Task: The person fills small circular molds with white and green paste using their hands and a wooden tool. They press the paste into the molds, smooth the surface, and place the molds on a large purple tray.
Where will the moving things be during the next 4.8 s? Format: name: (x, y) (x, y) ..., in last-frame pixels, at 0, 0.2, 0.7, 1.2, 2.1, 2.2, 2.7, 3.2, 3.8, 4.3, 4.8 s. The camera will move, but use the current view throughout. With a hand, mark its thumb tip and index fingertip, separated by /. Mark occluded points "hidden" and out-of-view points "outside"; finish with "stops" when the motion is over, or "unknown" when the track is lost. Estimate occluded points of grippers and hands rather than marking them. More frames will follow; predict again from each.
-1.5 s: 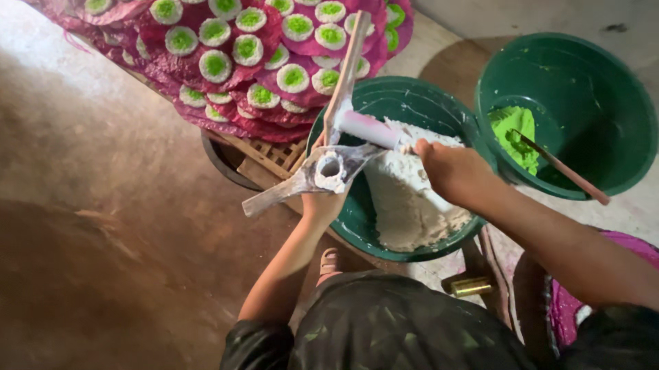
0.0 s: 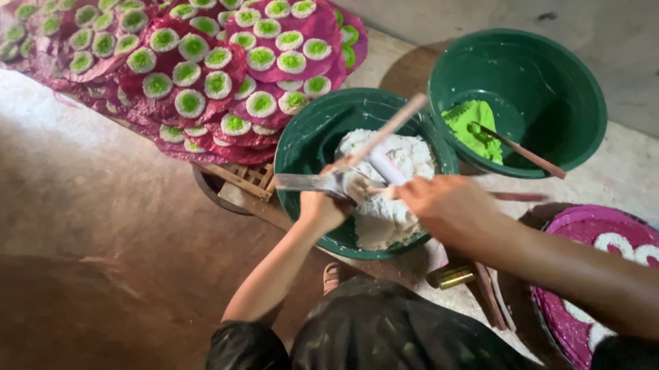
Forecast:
wooden press with brass nozzle for white paste: (348, 183) (334, 165) (346, 149) (363, 171) (312, 157) (323, 155) (315, 144) (474, 254) (594, 315) outside outside
wooden spatula with white paste: (453, 194) (396, 162) (394, 175) (468, 167) (392, 169) (378, 169) (393, 204) (379, 206) (363, 208) stops
round purple tray with white paste rings: (602, 277) (602, 277) (602, 277) (602, 277) (602, 277) (602, 277) (602, 277) (602, 277) (602, 277) (596, 312) (596, 310)
left hand: (354, 196)/(347, 161) (347, 168)/(332, 135) (354, 158)/(345, 133) (380, 185)/(373, 152) (325, 164)/(314, 142) (332, 162)/(323, 136) (325, 171)/(328, 147) (448, 275)/(465, 244) (553, 310)/(584, 288) (505, 313)/(489, 267) (511, 261)/(496, 240)
right hand: (420, 205)/(405, 193) (429, 192)/(415, 169) (406, 194)/(404, 177) (411, 183)/(400, 178) (424, 190)/(421, 180) (394, 183)/(396, 174) (389, 227)/(394, 201) (549, 289)/(572, 230) outside/(611, 330) outside outside

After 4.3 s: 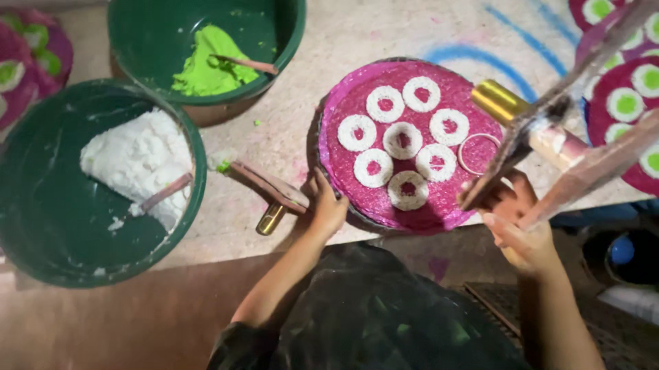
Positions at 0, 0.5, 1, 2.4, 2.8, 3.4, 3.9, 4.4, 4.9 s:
wooden press with brass nozzle for white paste: (541, 132) (564, 171) (498, 154) (365, 157) (334, 148) (341, 136) (361, 154) (432, 114) (341, 26)
small thin ring mold: (481, 154) (481, 154) (481, 154) (481, 154) (481, 154) (481, 154) (481, 154) (334, 174) (283, 150)
round purple tray with white paste rings: (408, 144) (416, 136) (410, 135) (394, 138) stops
left hand: (348, 195)/(314, 166) (335, 145)/(320, 132) (338, 123)/(341, 97) (287, 118)/(289, 103) (238, 120)/(254, 111) (253, 102)/(271, 100) (269, 127)/(302, 113) (342, 196)/(313, 140) (271, 176)/(224, 147)
right hand: (484, 221)/(492, 174) (494, 236)/(515, 196) (444, 223)/(464, 187) (422, 156)/(418, 189) (373, 143)/(392, 175) (375, 143)/(391, 160) (409, 156)/(421, 169) (481, 146)/(440, 132) (335, 47)/(372, 34)

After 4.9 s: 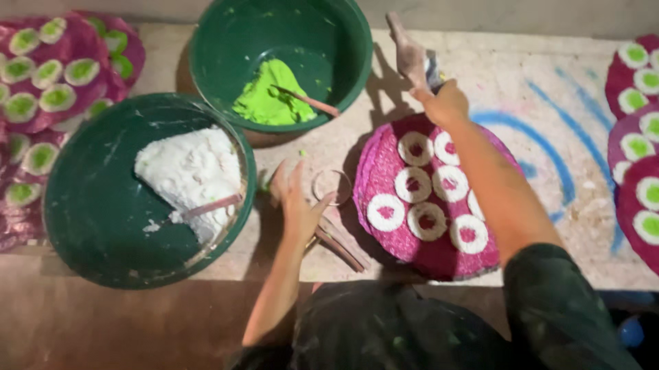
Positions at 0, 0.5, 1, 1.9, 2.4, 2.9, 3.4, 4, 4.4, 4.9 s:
wooden press with brass nozzle for white paste: (422, 74) (412, 50) (415, 54) stops
wooden press with brass nozzle for green paste: (323, 228) (330, 208) (407, 196) outside (481, 299) (282, 204) (165, 150) (190, 31) (196, 39) (187, 29)
wooden spatula with green paste: (306, 101) (306, 101) (306, 101) (306, 101) (306, 101) (306, 101) (306, 101) (306, 101) (306, 101) (285, 79)
lump of green paste: (273, 97) (273, 97) (273, 97) (273, 97) (273, 97) (273, 97) (273, 97) (273, 97) (304, 77) (290, 88)
left hand: (332, 199)/(298, 164) (310, 181)/(308, 173) (387, 215)/(367, 155) outside (404, 290)/(420, 281) (308, 218)/(310, 196) (210, 166)/(208, 133) (235, 50)/(228, 42) (238, 53)/(221, 37) (233, 48)/(212, 25)
right hand: (412, 92)/(448, 86) (395, 83)/(422, 64) (414, 233)/(408, 187) outside (651, 281)/outside (377, 195)/(360, 153) (346, 113)/(319, 95) (287, 81)/(271, 71) (261, 102)/(257, 75) (256, 82)/(256, 55)

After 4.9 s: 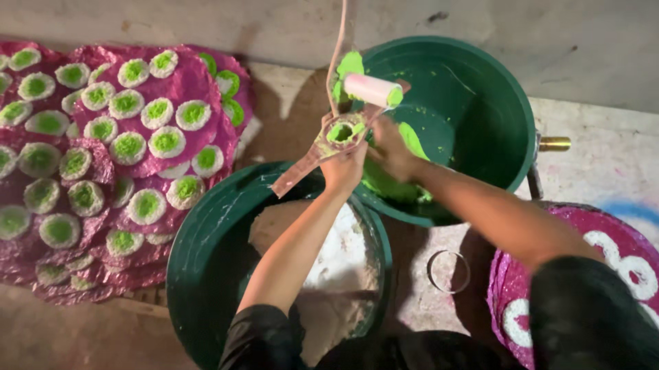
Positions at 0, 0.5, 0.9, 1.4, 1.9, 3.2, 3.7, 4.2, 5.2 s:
wooden press with brass nozzle for green paste: (342, 133) (342, 131) (347, 125) (383, 151) (367, 142) (366, 128) (385, 146) (372, 113) outside
wooden spatula with green paste: (422, 162) (397, 149) (409, 180) (483, 159) (499, 145) (488, 129) (485, 134) (397, 148) (394, 154)
left hand: (363, 137)/(344, 112) (363, 134)/(346, 113) (366, 131)/(347, 108) (401, 168)/(398, 125) (392, 159)/(386, 133) (391, 136)/(375, 119) (397, 144)/(395, 119) (386, 114)/(381, 85) outside/(454, 353)
right hand: (361, 158)/(362, 130) (424, 158)/(412, 152) (431, 192)/(407, 179) (492, 161)/(473, 163) (502, 166)/(499, 156) (495, 150)/(481, 145) (436, 162)/(425, 155) (411, 171)/(410, 151) outside

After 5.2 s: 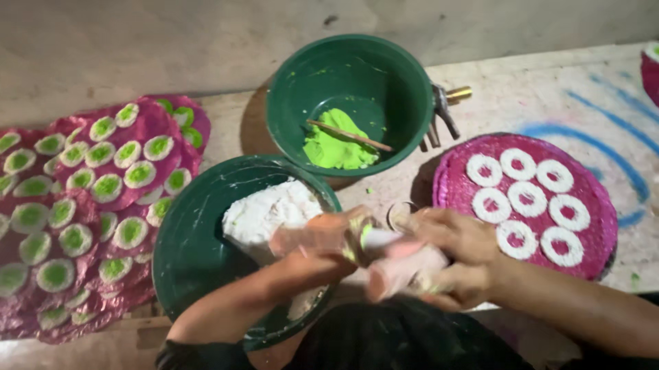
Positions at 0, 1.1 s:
wooden press with brass nozzle for green paste: (371, 245) (547, 232)
left hand: (377, 259)/(380, 238) (454, 178)/(474, 178)
right hand: (417, 273)/(417, 260) (596, 234)/(567, 244)

